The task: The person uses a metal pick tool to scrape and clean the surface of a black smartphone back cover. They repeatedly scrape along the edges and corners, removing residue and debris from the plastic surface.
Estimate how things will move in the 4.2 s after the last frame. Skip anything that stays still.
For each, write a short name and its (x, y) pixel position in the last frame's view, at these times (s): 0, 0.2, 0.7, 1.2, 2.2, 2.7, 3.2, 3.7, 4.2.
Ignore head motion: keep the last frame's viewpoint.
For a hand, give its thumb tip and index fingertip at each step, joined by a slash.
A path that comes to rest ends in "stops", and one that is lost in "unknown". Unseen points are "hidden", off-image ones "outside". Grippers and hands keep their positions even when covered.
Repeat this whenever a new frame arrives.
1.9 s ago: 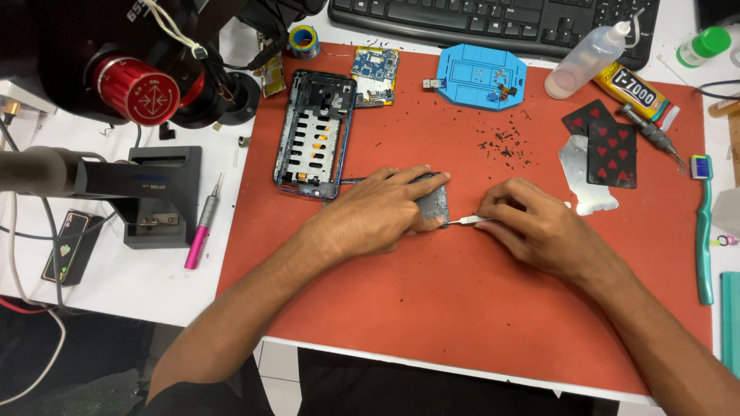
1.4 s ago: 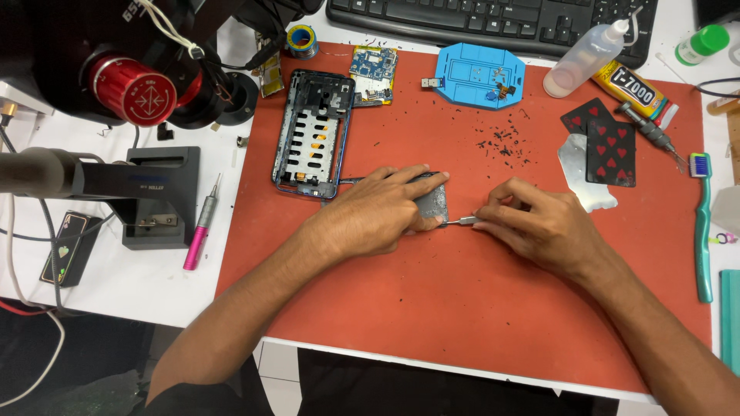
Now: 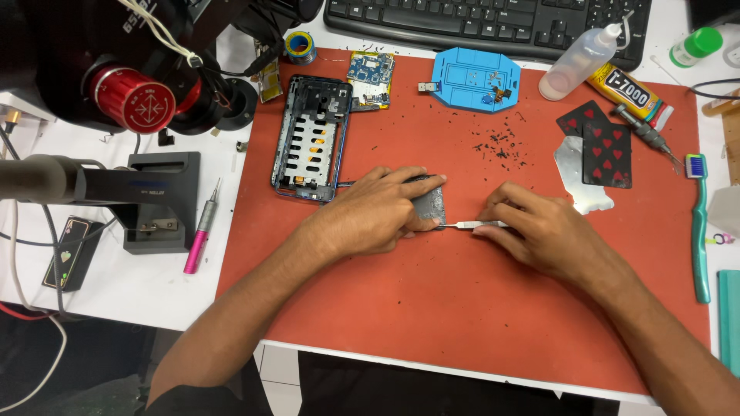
left hand: (419, 232)/(437, 227) (423, 232)/(435, 227) (411, 234)/(431, 231) (409, 237)/(439, 209) (410, 240)/(434, 218) stops

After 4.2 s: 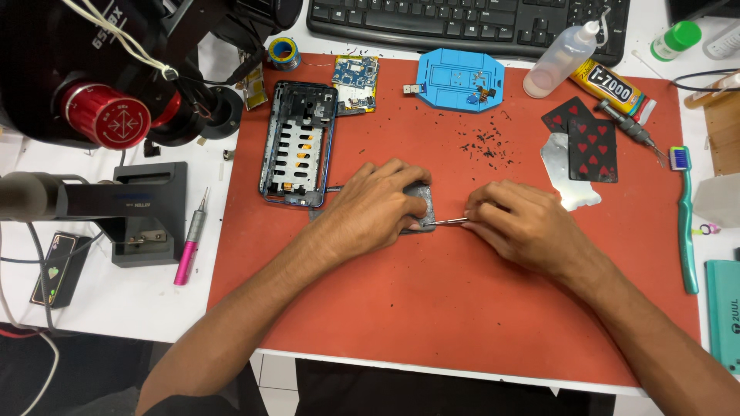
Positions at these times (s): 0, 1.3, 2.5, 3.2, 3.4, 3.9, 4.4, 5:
black smartphone back cover: (421, 202) (421, 200) (421, 200) (422, 200) (422, 200) (421, 213) (416, 212) (375, 203)
metal tweezers (pick tool): (457, 221) (460, 216) (458, 219) (458, 218) (459, 217) (466, 208) (455, 212) (455, 225)
left hand: (412, 227)/(419, 221) (422, 224)/(416, 222) (418, 234)/(418, 220) (418, 234)/(421, 219) (418, 234)/(421, 219) (418, 235)/(422, 215) (436, 223)/(437, 200) (448, 243)/(436, 239)
right hand: (469, 220)/(479, 219) (467, 216)/(471, 213) (472, 214)/(481, 219) (463, 216)/(472, 216) (461, 215)/(472, 215) (467, 205)/(477, 206) (468, 211)/(460, 206) (458, 237)/(463, 230)

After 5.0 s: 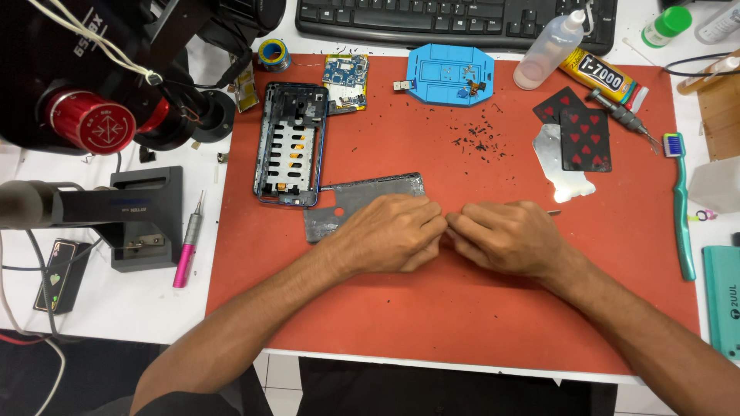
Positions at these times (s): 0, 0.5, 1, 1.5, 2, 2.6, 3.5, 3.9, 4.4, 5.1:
metal tweezers (pick tool): (449, 220) (450, 230) (447, 226) (455, 227) (454, 238) (451, 239) (450, 220) (450, 219) (447, 225) (454, 241)
left hand: (441, 237)/(429, 234) (436, 255)/(429, 248) (431, 242)/(427, 233) (439, 231)/(435, 230) (438, 259)/(426, 252) (436, 250)/(421, 251) (439, 229)/(435, 226) (433, 218)/(434, 222) (433, 230)/(428, 225) (437, 254)/(426, 248)
right hand: (452, 232)/(456, 225) (449, 249)/(467, 244) (454, 233)/(466, 237) (462, 227)/(466, 227) (451, 252)/(468, 246) (449, 242)/(472, 251) (457, 225)/(457, 221) (455, 217)/(450, 216) (455, 228)/(448, 220) (451, 250)/(472, 248)

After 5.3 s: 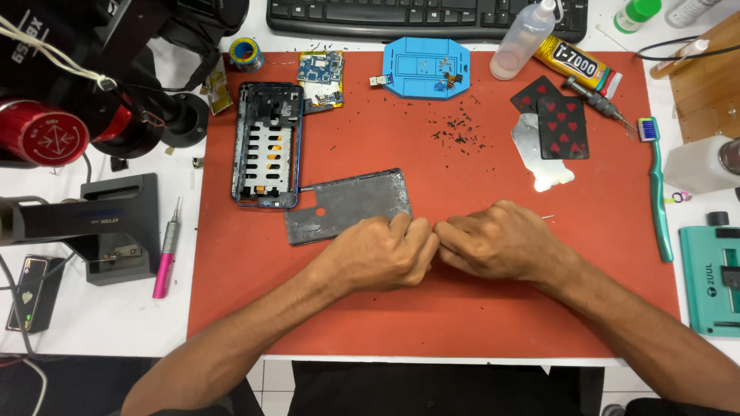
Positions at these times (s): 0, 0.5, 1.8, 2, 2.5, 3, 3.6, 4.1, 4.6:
black smartphone back cover: (348, 206) (348, 206) (348, 206) (371, 197) (371, 189) stops
metal tweezers (pick tool): (438, 237) (439, 229) (453, 176) (431, 207) (428, 213) (424, 213) (418, 213) (411, 210) (420, 209)
left hand: (425, 251)/(409, 248) (417, 213)/(407, 218) (417, 163)/(419, 151) (390, 197)/(397, 164) (392, 225)/(396, 179) stops
right hand: (436, 245)/(459, 244) (440, 223)/(461, 227) (466, 174)/(462, 170) (431, 207)/(432, 200) (438, 212)/(441, 216) (435, 206)/(441, 218) (429, 208)/(442, 222) (431, 206)/(422, 214) (437, 200)/(429, 212)

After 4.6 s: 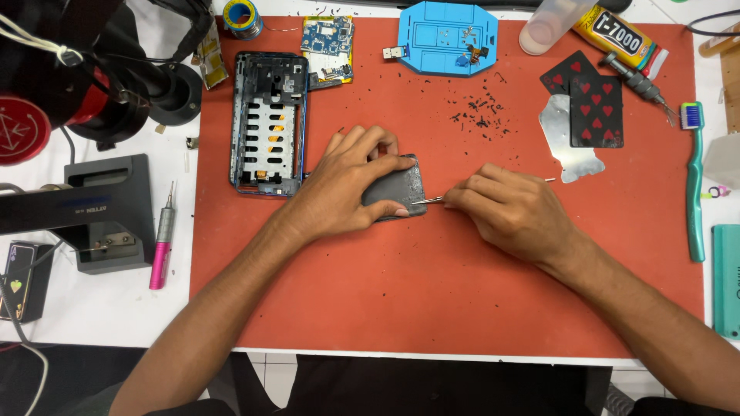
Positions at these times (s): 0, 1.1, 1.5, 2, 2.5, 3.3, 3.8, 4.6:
metal tweezers (pick tool): (437, 200) (440, 202) (439, 203) (439, 201) (443, 200) (455, 200) (453, 196) (463, 198)
right hand: (456, 191)/(447, 203) (466, 197)/(457, 207) (463, 198)/(449, 203) (453, 202)/(452, 203) (459, 198)/(450, 191) (462, 196)/(470, 195) (464, 186)/(474, 188) (463, 208)/(471, 193)

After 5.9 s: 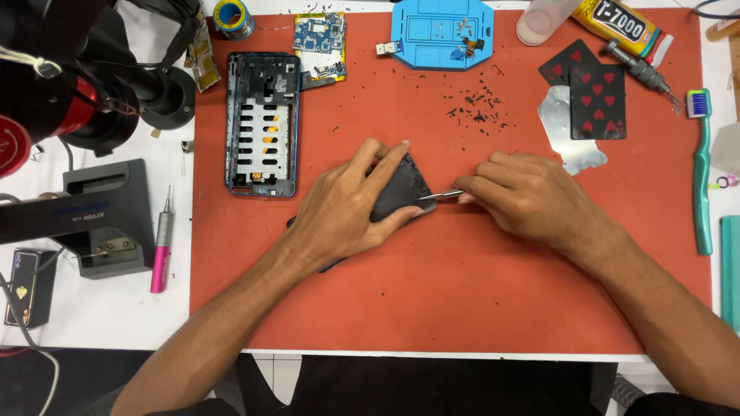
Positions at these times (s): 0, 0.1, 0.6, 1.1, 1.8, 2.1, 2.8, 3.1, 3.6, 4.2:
black smartphone back cover: (393, 193) (394, 193) (394, 193) (393, 191) (394, 191) (393, 190) (393, 186) (395, 189) (376, 222) (371, 230)
left hand: (419, 211)/(405, 144) (419, 211)/(406, 143) (419, 210)/(406, 144) (417, 208)/(402, 140) (417, 207)/(402, 141) (418, 205)/(401, 139) (419, 198)/(395, 131) (419, 202)/(400, 133) (401, 207)/(400, 172) (395, 212)/(397, 201)

